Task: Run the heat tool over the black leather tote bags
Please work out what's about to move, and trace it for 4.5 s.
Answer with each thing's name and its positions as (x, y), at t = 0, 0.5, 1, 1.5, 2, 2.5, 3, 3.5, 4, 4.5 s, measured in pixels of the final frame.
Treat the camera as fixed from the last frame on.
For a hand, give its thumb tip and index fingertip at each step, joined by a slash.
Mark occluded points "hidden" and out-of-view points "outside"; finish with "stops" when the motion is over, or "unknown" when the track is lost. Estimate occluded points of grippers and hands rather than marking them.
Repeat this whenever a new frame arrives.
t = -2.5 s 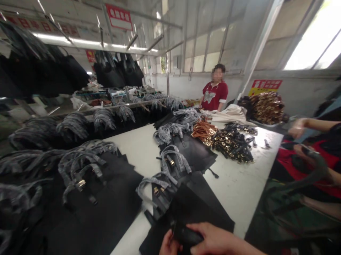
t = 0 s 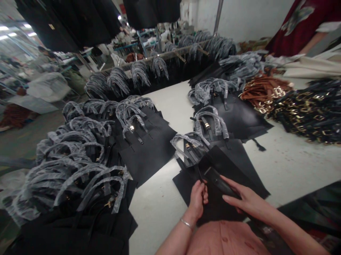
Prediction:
black heat tool with hose: (226, 189) (187, 196) (195, 213) stops
black leather tote bag: (216, 186) (217, 184) (219, 182) (216, 182) (216, 182) (216, 182) (216, 183) (215, 179) (215, 179) (218, 181)
right hand: (222, 196)/(218, 177) (193, 198)/(187, 185) (213, 180)/(209, 183) (209, 181)/(207, 185) (209, 180)/(207, 184) (208, 184)/(205, 186) (206, 182)/(206, 187) (206, 180)/(205, 185) (207, 184)/(206, 187) (209, 180)/(207, 184)

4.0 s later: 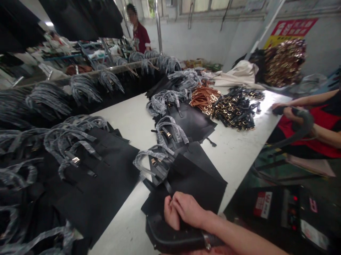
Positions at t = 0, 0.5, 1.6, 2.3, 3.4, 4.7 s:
black heat tool with hose: (168, 239) (168, 239) (195, 202) (199, 179) (233, 187) hidden
black leather tote bag: (184, 190) (187, 191) (185, 197) (184, 198) (192, 196) (213, 201)
left hand: (179, 197)/(177, 198) (177, 195)/(178, 199) (177, 197)/(179, 193) (174, 196)/(172, 192) (181, 170)/(180, 159) (185, 198)/(185, 204)
right hand: (177, 199)/(178, 203) (178, 193)/(178, 199) (197, 212)/(191, 195) (201, 191)/(201, 177) (233, 186)/(228, 179) unknown

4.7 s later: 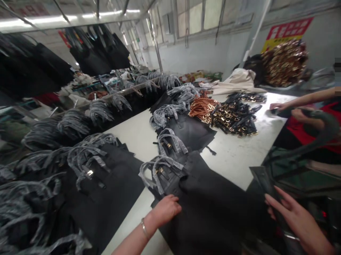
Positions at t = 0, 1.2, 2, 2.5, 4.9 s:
black heat tool with hose: hidden (198, 208) (214, 198) (205, 203) (226, 179)
black leather tote bag: (205, 212) (198, 217) (198, 217) (198, 217) (160, 194)
left hand: (179, 209)/(179, 216) (194, 226)/(197, 214) (195, 227)/(197, 214) (197, 232)/(199, 222) (140, 165)/(138, 159)

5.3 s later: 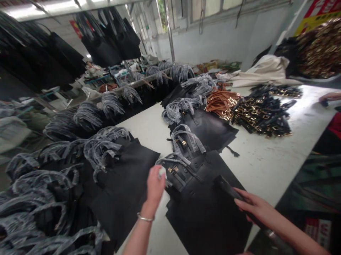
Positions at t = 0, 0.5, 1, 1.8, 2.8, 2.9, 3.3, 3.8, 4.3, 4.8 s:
black heat tool with hose: (234, 195) (219, 177) (216, 174) (206, 218) (192, 236) (189, 239) (187, 238) (190, 238) (175, 223) (180, 217)
left hand: (161, 175)/(161, 170) (211, 212)/(210, 200) (211, 213)/(209, 200) (205, 246)/(207, 235) (166, 224)/(169, 221) (168, 224)/(170, 222) (170, 221)/(168, 224) (161, 219)/(164, 223) (182, 254)/(187, 247) (181, 246)/(185, 241)
right hand: (234, 199)/(232, 189) (213, 176)/(213, 173) (209, 169)/(212, 173) (203, 224)/(202, 209) (189, 243)/(190, 226) (186, 246)/(188, 229) (184, 246)/(187, 228) (186, 243)/(188, 227) (170, 228)/(174, 217) (170, 222)/(172, 206)

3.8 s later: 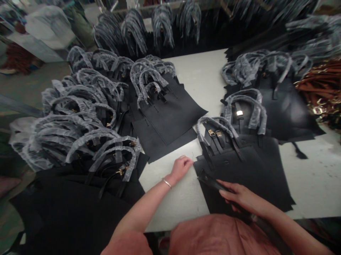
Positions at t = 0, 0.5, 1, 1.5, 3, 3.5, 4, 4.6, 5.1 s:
black heat tool with hose: (220, 188) (209, 173) (221, 172) (308, 234) outside outside (322, 252) (332, 253) (315, 235)
black leather tote bag: (242, 178) (242, 178) (242, 178) (234, 184) (250, 180) (250, 180) (250, 180) (250, 180) (245, 188)
left hand: (193, 163)/(193, 167) (203, 192)/(208, 191) (204, 188)/(208, 187) (207, 164)/(202, 159) (288, 210)/(282, 211) (283, 206)/(283, 211) (268, 198)/(273, 198) (248, 173)/(252, 168) (241, 152)/(234, 152)
right hand: (219, 190)/(215, 180) (207, 174)/(205, 168) (212, 170)/(210, 160) (308, 233)/(298, 221) outside/(335, 253) outside/(324, 248) outside/(306, 237) outside/(316, 239) (327, 250)/(302, 225)

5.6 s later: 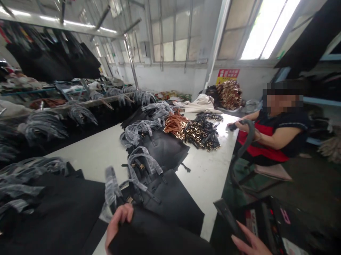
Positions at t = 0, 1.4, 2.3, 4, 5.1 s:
black heat tool with hose: (233, 225) (185, 202) (175, 208) hidden (162, 252)
black leather tote bag: (155, 237) (167, 245) (165, 243) (173, 205) outside
left hand: (122, 208)/(122, 223) (161, 201)/(165, 204) (151, 209)/(151, 207) (148, 213)/(146, 202) (136, 245)/(143, 229)
right hand: (233, 232)/(230, 220) (180, 205)/(183, 194) (171, 214)/(173, 201) (172, 214)/(172, 209) outside/(155, 242)

